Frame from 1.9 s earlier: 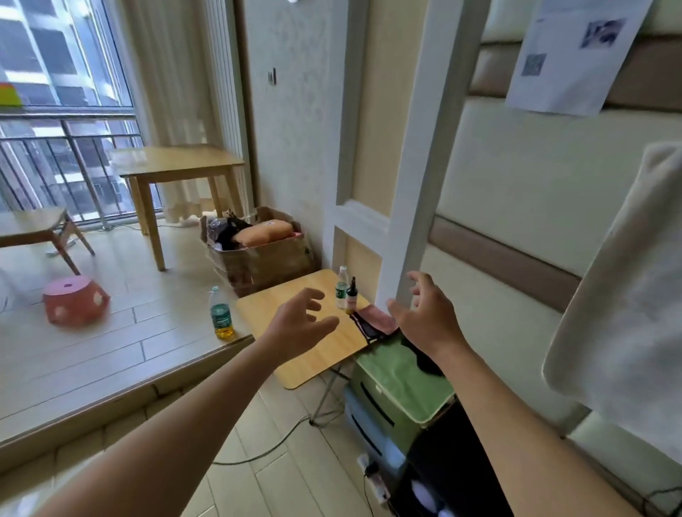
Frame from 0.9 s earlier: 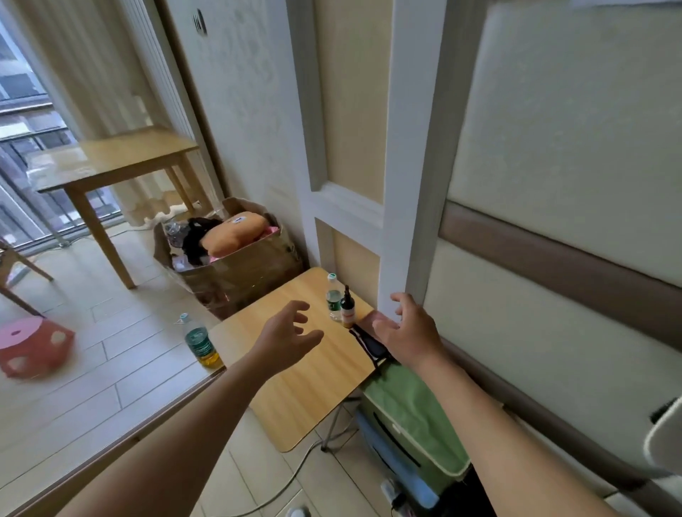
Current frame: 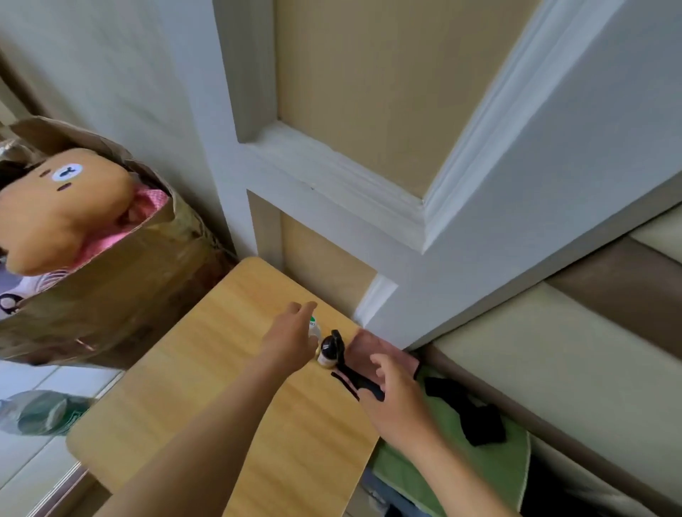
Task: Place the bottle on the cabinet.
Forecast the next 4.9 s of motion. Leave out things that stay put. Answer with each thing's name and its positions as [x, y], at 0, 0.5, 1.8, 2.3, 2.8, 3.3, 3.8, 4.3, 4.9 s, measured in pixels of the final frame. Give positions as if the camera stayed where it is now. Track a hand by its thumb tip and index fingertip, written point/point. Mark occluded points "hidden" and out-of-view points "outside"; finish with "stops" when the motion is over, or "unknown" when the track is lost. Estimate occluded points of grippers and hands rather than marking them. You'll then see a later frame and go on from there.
small clear water bottle with green label: [314, 333] [311, 339] outside hidden hidden outside outside outside outside
left hand: [314, 334]/[314, 300] [304, 333]/[308, 319] unknown
right hand: [364, 386]/[369, 353] [359, 383]/[363, 354] outside unknown

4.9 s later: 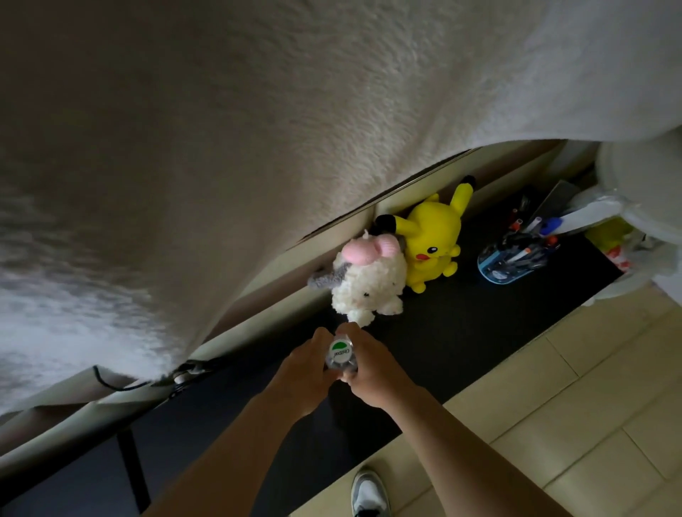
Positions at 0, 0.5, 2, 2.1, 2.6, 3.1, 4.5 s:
left hand: [343, 370]/[336, 347] [232, 438]/[212, 360] unknown
right hand: [339, 371]/[337, 338] [391, 394]/[392, 311] unknown

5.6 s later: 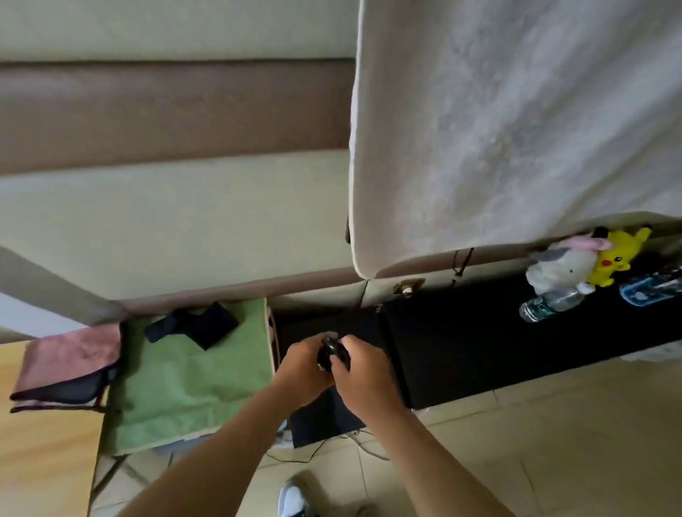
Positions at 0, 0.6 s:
dark spray bottle with pale label: [330, 355] [347, 361]
left hand: [335, 373]/[339, 345] [346, 365]/[345, 339]
right hand: [331, 352]/[330, 350] [345, 355]/[346, 357]

